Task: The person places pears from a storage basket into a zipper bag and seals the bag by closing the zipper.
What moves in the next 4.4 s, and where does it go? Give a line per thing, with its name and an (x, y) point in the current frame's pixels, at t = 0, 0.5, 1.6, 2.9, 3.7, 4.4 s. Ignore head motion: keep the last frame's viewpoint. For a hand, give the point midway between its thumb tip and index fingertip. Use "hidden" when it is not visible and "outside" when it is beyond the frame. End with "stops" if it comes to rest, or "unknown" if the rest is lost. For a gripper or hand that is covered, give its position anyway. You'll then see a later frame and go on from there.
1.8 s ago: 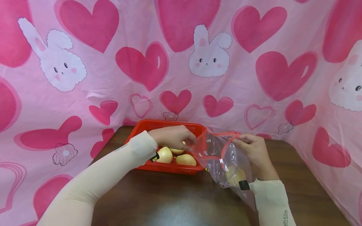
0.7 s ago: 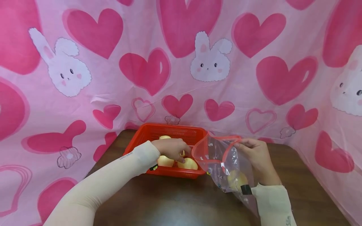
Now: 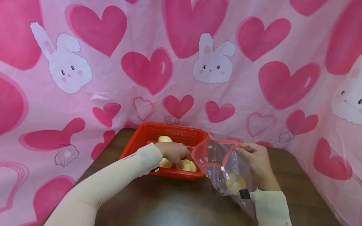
yellow pear: (187, 166) (187, 166) (186, 165) (185, 164) (184, 162) (182, 158)
left hand: (190, 168) (190, 170) (191, 170) (191, 169) (190, 166) (187, 161)

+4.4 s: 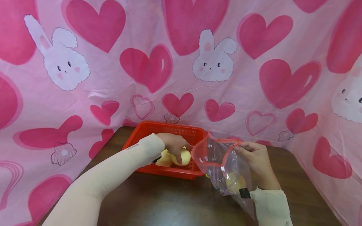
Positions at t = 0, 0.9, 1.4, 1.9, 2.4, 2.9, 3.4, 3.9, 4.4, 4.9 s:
yellow pear: (181, 157) (178, 153) (178, 148) (175, 144) (174, 141) (174, 138) (174, 136) (174, 134) (176, 133) (182, 136)
left hand: (186, 160) (181, 155) (179, 150) (177, 148) (176, 144) (175, 141) (175, 139) (176, 136) (178, 136) (184, 138)

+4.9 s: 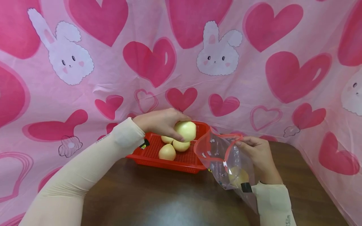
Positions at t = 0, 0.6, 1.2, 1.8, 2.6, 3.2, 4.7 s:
yellow pear: (186, 131) (194, 133) (201, 136) (208, 138) (214, 144) (214, 149) (217, 153)
left hand: (188, 133) (197, 136) (203, 138) (210, 141) (215, 148) (216, 152) (218, 158)

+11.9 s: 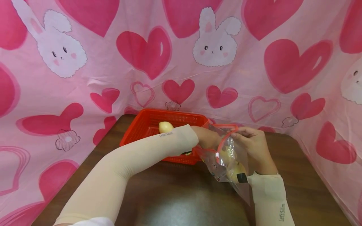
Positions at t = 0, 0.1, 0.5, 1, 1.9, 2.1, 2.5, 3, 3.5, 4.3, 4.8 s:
right hand: (233, 134) (233, 134) (234, 134) (234, 134) (245, 126) (247, 125) (247, 124) (247, 125) (246, 127) stops

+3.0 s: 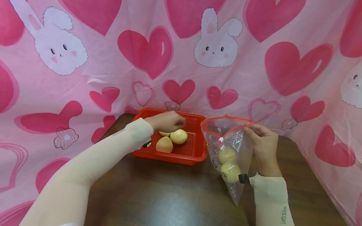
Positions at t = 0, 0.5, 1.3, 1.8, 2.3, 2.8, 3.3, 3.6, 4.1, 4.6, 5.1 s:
left hand: (182, 129) (176, 134) (170, 137) (168, 139) (165, 144) (167, 146) (168, 148) (166, 149) stops

